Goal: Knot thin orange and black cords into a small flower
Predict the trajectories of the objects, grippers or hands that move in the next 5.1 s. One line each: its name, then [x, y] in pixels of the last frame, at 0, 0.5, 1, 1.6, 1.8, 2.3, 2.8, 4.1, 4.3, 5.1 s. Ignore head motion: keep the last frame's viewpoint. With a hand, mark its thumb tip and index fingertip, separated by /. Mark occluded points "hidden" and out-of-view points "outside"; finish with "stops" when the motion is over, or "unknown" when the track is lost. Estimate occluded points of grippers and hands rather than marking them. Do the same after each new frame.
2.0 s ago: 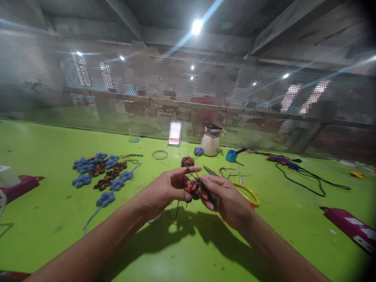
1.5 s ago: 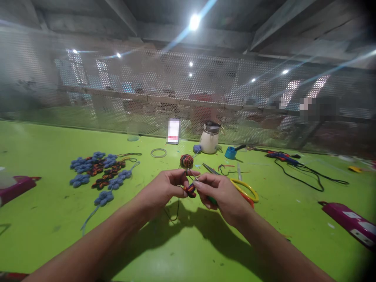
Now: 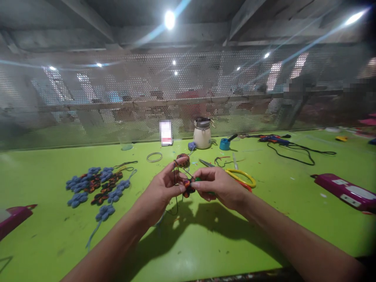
orange and black cord flower: [187, 189] [186, 191] [187, 190] [185, 186] [185, 186] [185, 185] [186, 186] [179, 181] [177, 185] [182, 185]
green-handled crochet hook: [198, 179] [197, 182] [196, 184] [197, 180] [198, 181] [202, 187] [204, 186] [192, 181] [191, 183] [197, 190]
left hand: [191, 186]/[187, 158] [187, 193]/[189, 163] [187, 192]/[175, 152] [186, 184]/[177, 155] [184, 185]/[178, 158] [185, 182]/[178, 156] [187, 186]/[178, 153] [188, 183]/[169, 148] [187, 185]/[168, 146] [186, 177]/[156, 148]
right hand: [192, 185]/[193, 186] [191, 188]/[193, 188] [196, 187]/[190, 183] [193, 182]/[188, 178] [193, 181]/[188, 177] [192, 182]/[188, 178] [192, 180]/[189, 177] [191, 184]/[185, 180] [189, 185]/[183, 181] [190, 181]/[188, 180]

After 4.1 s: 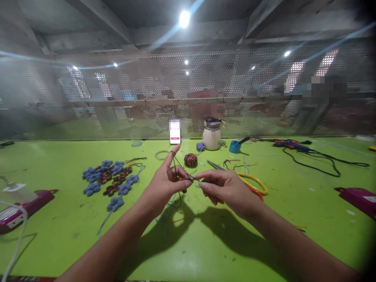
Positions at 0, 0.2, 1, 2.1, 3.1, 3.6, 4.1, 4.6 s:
orange and black cord flower: [187, 181] [184, 185] [189, 185] [183, 188] [187, 181] [181, 183] [181, 188] [189, 191]
green-handled crochet hook: [200, 182] [199, 184] [205, 192] [211, 181] [209, 189] [210, 180] [203, 180] [209, 188]
left hand: [196, 183]/[178, 147] [195, 186]/[177, 145] [194, 177]/[165, 146] [187, 179]/[177, 150] [195, 181]/[189, 149] [184, 174]/[183, 151] [191, 180]/[196, 172] [196, 180]/[194, 154]
right hand: [199, 185]/[193, 180] [197, 186]/[190, 181] [198, 182]/[196, 181] [206, 182]/[202, 180] [199, 179]/[199, 181] [204, 182]/[201, 181] [200, 181]/[201, 183] [201, 177]/[201, 179]

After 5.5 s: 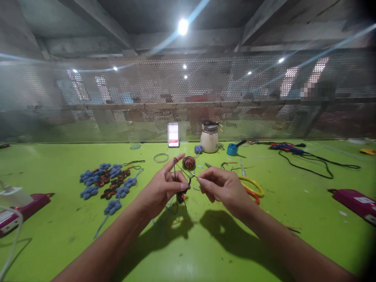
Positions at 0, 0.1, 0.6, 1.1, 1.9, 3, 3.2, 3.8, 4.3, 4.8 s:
orange and black cord flower: [182, 197] [182, 200] [185, 199] [193, 186] [193, 186] [181, 197] [180, 196] [184, 197] [194, 199] [194, 198]
green-handled crochet hook: [203, 182] [202, 183] [200, 186] [210, 185] [211, 186] [210, 183] [211, 184] [202, 183] [209, 189] [203, 181]
left hand: [190, 187]/[187, 157] [193, 190]/[179, 153] [193, 192]/[177, 151] [195, 187]/[177, 151] [195, 188]/[181, 151] [187, 181]/[174, 151] [184, 179]/[174, 151] [192, 186]/[191, 158] [196, 189]/[187, 157] [198, 194]/[178, 151]
right hand: [199, 182]/[198, 185] [198, 183]/[195, 181] [196, 186]/[188, 181] [201, 177]/[196, 171] [202, 174]/[197, 171] [201, 183]/[194, 181] [201, 183]/[194, 182] [199, 184]/[193, 183] [200, 181]/[194, 173] [202, 183]/[193, 177]

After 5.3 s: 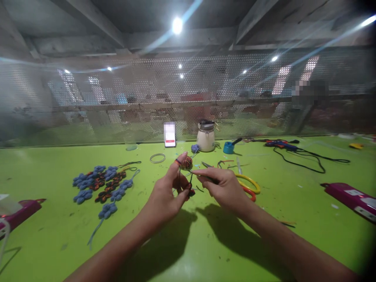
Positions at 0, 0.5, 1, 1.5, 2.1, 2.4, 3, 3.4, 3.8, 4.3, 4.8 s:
orange and black cord flower: [190, 192] [187, 194] [184, 200] [181, 196] [180, 195] [178, 194] [178, 194] [179, 196] [178, 197] [178, 198] [179, 200]
green-handled crochet hook: [206, 179] [203, 179] [202, 190] [196, 181] [199, 182] [207, 183] [196, 182] [193, 181] [203, 183] [203, 184] [197, 186]
left hand: [190, 189]/[183, 153] [188, 183]/[181, 157] [188, 183]/[180, 157] [185, 180]/[176, 156] [183, 177]/[170, 152] [181, 175]/[169, 152] [182, 176]/[163, 151] [183, 178]/[167, 153] [184, 178]/[169, 154] [185, 180]/[172, 155] [186, 183]/[175, 157]
right hand: [202, 179]/[192, 172] [198, 180]/[190, 175] [194, 185]/[187, 177] [195, 184]/[186, 177] [198, 186]/[189, 179] [199, 183]/[188, 179] [205, 185]/[189, 179] [207, 184]/[192, 180] [208, 186]/[193, 181] [209, 188]/[192, 183] [211, 192]/[192, 184]

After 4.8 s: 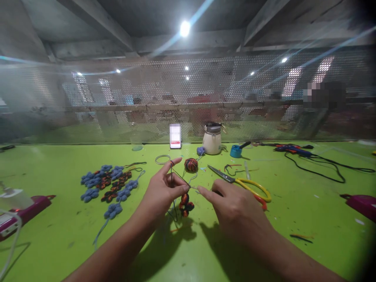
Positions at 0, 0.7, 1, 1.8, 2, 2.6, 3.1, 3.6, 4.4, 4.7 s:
orange and black cord flower: [186, 205] [194, 193] [193, 191] [190, 198] [190, 201] stops
green-handled crochet hook: [204, 191] [205, 186] [205, 187] [204, 191] [200, 188] [205, 199] [206, 197] [204, 195] [201, 192] [201, 193]
left hand: [193, 188]/[181, 160] [197, 188]/[173, 154] [195, 182]/[172, 153] [192, 189]/[187, 156] [193, 190]/[185, 155] [192, 186]/[184, 157] [192, 186]/[190, 165] [194, 183]/[180, 154] [191, 181]/[178, 153] [192, 188]/[184, 153]
right hand: [219, 199]/[199, 189] [203, 189]/[195, 183] [202, 189]/[194, 181] [201, 190]/[193, 181] [209, 195]/[194, 184] [199, 191]/[192, 179] [200, 191]/[193, 179] [200, 189]/[194, 184] [199, 192]/[193, 186] [199, 193]/[191, 187]

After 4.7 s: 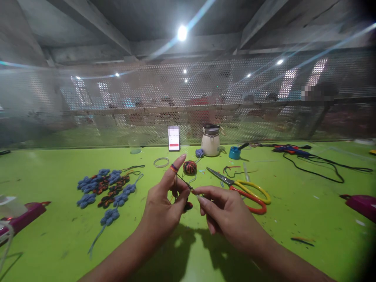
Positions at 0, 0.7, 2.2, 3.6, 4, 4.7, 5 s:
orange and black cord flower: [187, 205] [185, 207] [188, 209] [192, 208] [189, 204] [186, 195] [189, 195]
green-handled crochet hook: [200, 197] [201, 200] [200, 192] [213, 202] [214, 201] [208, 193] [213, 191]
left hand: [190, 192]/[181, 156] [187, 187]/[173, 154] [195, 189]/[168, 153] [200, 195]/[182, 160] [195, 193]/[185, 163] [192, 190]/[188, 163] [194, 198]/[190, 163]
right hand: [197, 196]/[189, 190] [198, 200]/[189, 197] [208, 199]/[191, 189] [203, 189]/[195, 179] [204, 187]/[198, 179] [205, 193]/[197, 186] [208, 188]/[201, 181]

